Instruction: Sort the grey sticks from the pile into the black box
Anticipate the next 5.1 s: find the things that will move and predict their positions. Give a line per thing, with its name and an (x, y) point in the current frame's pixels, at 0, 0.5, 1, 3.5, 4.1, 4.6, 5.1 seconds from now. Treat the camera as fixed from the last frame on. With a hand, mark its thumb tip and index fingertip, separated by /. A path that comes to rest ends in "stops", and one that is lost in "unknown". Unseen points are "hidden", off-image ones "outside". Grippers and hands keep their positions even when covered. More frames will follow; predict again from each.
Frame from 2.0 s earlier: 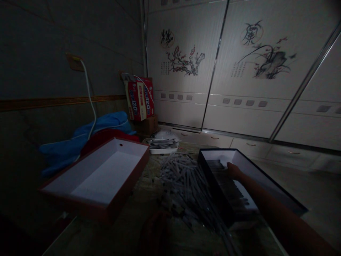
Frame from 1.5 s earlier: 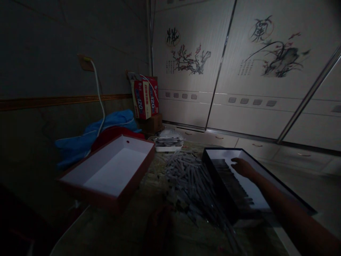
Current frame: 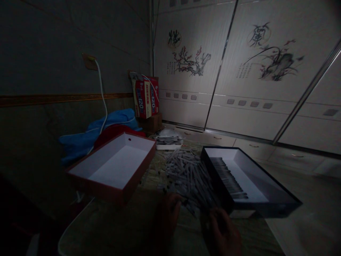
grey pen stick: (205, 210) hidden hidden (177, 215) (173, 209) stops
thin pen refill: hidden (186, 171) (174, 168) hidden hidden hidden hidden
left hand: (178, 202)/(182, 200) (189, 175)/(187, 176) (182, 166)/(180, 167) (172, 214)/(171, 212) (170, 208)/(169, 208) (169, 207)/(169, 207) (173, 214)/(168, 208)

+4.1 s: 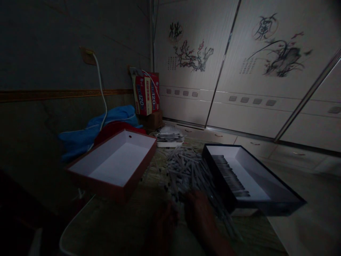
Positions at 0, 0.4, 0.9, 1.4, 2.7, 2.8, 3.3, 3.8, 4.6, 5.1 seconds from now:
grey pen stick: (175, 207) (175, 207) (174, 207) (178, 206) (181, 210) stops
left hand: (172, 205)/(170, 206) (171, 205)/(171, 205) (174, 211)/(170, 206) (178, 205)/(175, 204) (176, 206)/(176, 209) stops
right hand: (192, 204)/(185, 202) (184, 203)/(180, 199) (197, 205)/(193, 206) (194, 216)/(194, 214) (193, 217)/(192, 216) (192, 218)/(191, 217) (194, 219)/(190, 219) (193, 220)/(188, 220) (193, 223)/(190, 218) (193, 226)/(189, 221)

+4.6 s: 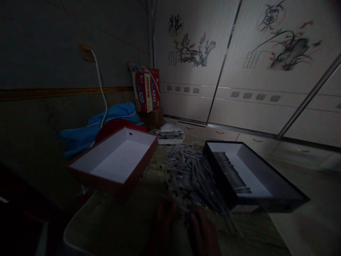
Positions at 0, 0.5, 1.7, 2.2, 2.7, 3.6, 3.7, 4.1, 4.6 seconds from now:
grey pen stick: (181, 207) (182, 208) (183, 209) (203, 208) (197, 207) (187, 210) (187, 212) (185, 211) (184, 211)
left hand: (176, 202)/(176, 203) (177, 203)/(177, 204) (184, 213)/(183, 211) (173, 199)/(171, 189) (174, 192)/(173, 188) (180, 198)/(179, 198) (179, 196)/(179, 198) (179, 196)/(181, 203) (178, 195)/(182, 205)
right hand: (193, 219)/(190, 214) (193, 222)/(189, 217) (190, 221)/(187, 210) (206, 215)/(203, 210) (201, 221)/(197, 214) (195, 226)/(191, 216) (195, 226)/(191, 219) (191, 226)/(190, 223) (192, 220)/(186, 235)

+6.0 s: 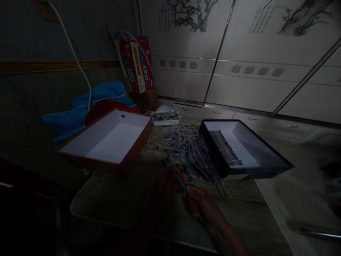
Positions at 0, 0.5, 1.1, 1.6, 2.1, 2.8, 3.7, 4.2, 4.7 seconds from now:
grey pen stick: (181, 183) (181, 182) (185, 178) (233, 142) hidden hidden hidden hidden hidden
grey pen stick: hidden hidden hidden hidden hidden hidden (192, 162) (203, 171) (207, 181)
left hand: (176, 172)/(179, 175) (173, 170)/(176, 173) (174, 171)/(176, 167) (174, 169)/(175, 169) (175, 170)/(176, 169) (176, 171)/(176, 170) (168, 171)/(168, 171) (170, 173)/(169, 171) (169, 164)/(176, 161)
right hand: (187, 186)/(184, 198) (185, 189)/(182, 194) (195, 188)/(192, 188) (241, 143)/(238, 144) unknown

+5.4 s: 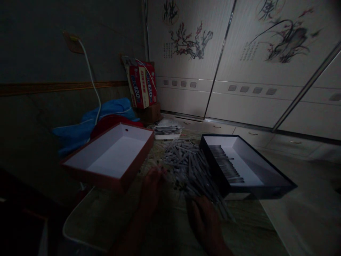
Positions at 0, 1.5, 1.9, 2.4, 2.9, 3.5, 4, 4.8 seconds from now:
grey pen stick: (191, 197) (184, 202) (168, 190) (173, 191) (178, 194) (180, 196) (179, 194) (178, 193)
left hand: (161, 170)/(161, 167) (178, 206)/(177, 202) (162, 190)/(163, 186) (169, 189)/(168, 188) (173, 188)/(173, 190) stops
right hand: (194, 206)/(190, 202) (201, 204)/(193, 191) (181, 190)/(176, 191) (190, 194)/(189, 193) (188, 201)/(187, 197) (191, 198)/(189, 210) (189, 200)/(186, 209) (189, 201)/(185, 206)

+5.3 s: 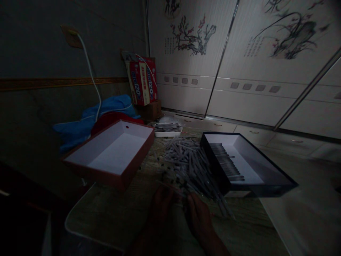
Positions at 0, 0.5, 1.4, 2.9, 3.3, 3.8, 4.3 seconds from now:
grey pen stick: (177, 191) (178, 191) (178, 191) (179, 192) (193, 190) (188, 190) (179, 192)
left hand: (173, 188)/(174, 188) (172, 188)/(173, 188) (173, 189)/(174, 189) (177, 194)/(178, 192) (181, 195)/(183, 187) (172, 179)/(173, 172) (170, 177)/(169, 175)
right hand: (189, 198)/(185, 204) (189, 199)/(185, 203) (190, 198)/(186, 207) (183, 203)/(182, 191) (196, 194)/(193, 188) (191, 199)/(188, 195) (184, 202)/(180, 197)

